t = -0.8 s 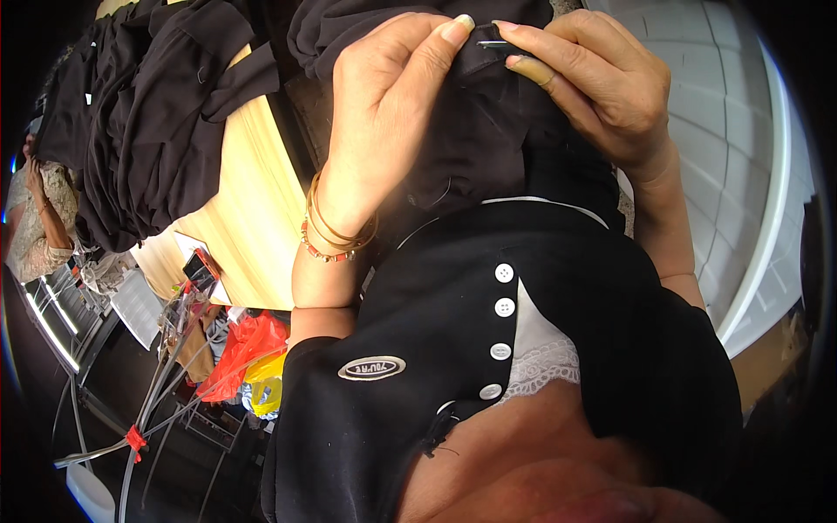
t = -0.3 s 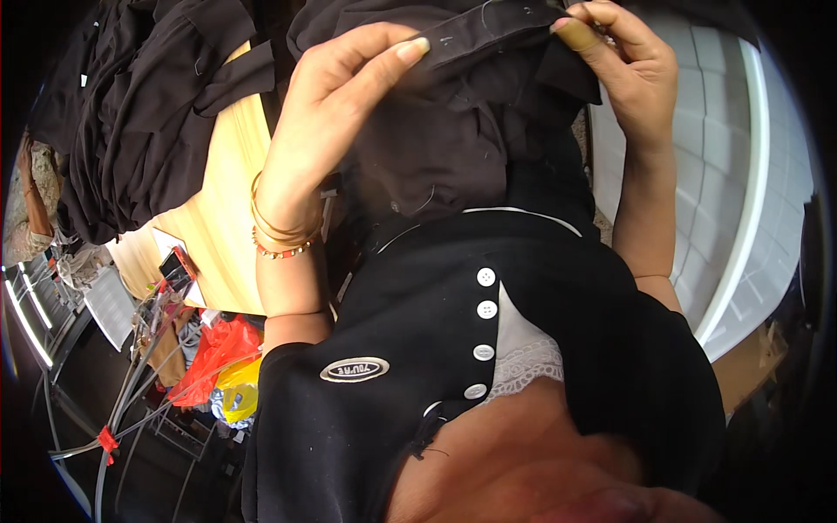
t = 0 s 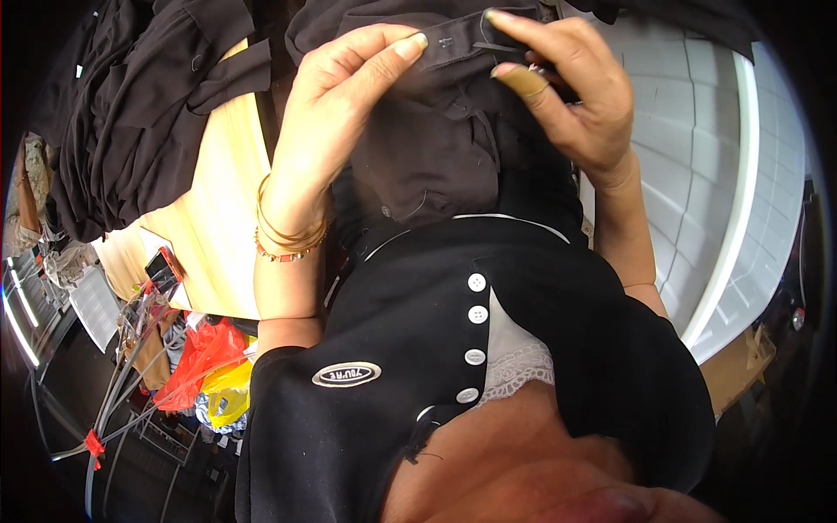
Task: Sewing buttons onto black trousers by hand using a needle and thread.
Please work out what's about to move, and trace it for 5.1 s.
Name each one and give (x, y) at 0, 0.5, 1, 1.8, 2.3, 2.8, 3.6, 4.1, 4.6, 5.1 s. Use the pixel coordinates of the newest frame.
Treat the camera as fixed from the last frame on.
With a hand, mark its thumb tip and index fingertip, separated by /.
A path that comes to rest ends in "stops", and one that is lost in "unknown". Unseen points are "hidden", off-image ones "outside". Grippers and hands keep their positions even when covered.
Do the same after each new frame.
black trousers: (425, 118) (422, 121) (429, 120) (434, 115) (422, 143) (455, 170) (476, 181) (476, 156) (460, 161) (442, 166)
metal thread snips: (521, 54) (494, 60) (494, 60) (465, 138) (454, 170) (546, 106) (550, 137) (547, 122) (546, 126) (482, 111)
right hand: (499, 71)/(496, 16) (478, 78)/(463, 28) (477, 79)/(463, 28) (617, 21)/outside (455, 179)/(444, 163) (505, 121)/(511, 119) (492, 157)/(497, 115) (500, 145)/(505, 125) (505, 157)/(507, 134) (491, 126)/(467, 96)

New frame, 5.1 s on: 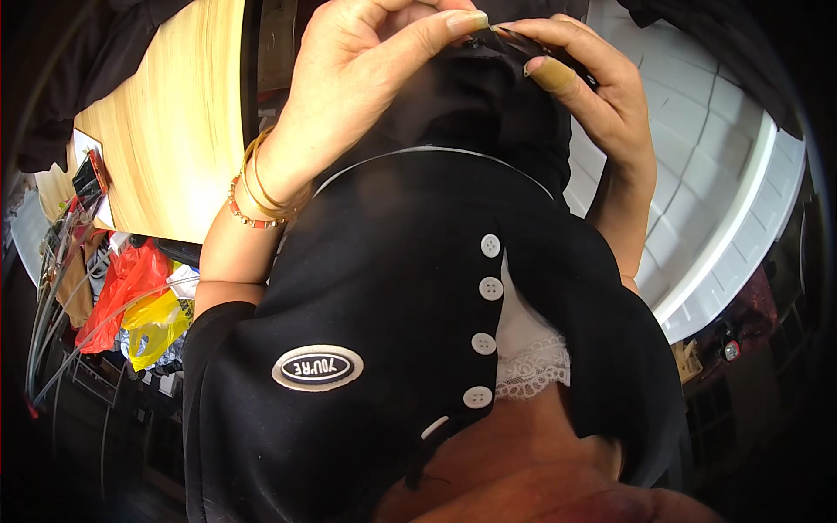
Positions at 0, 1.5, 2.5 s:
metal thread snips: (526, 47) (513, 52) (565, 106)
left hand: (458, 36)/(470, 28) (458, 15)/(466, 12) (436, 101)/(462, 43)
right hand: (531, 65)/(511, 27) (511, 65)/(488, 21) (514, 134)/(528, 72)

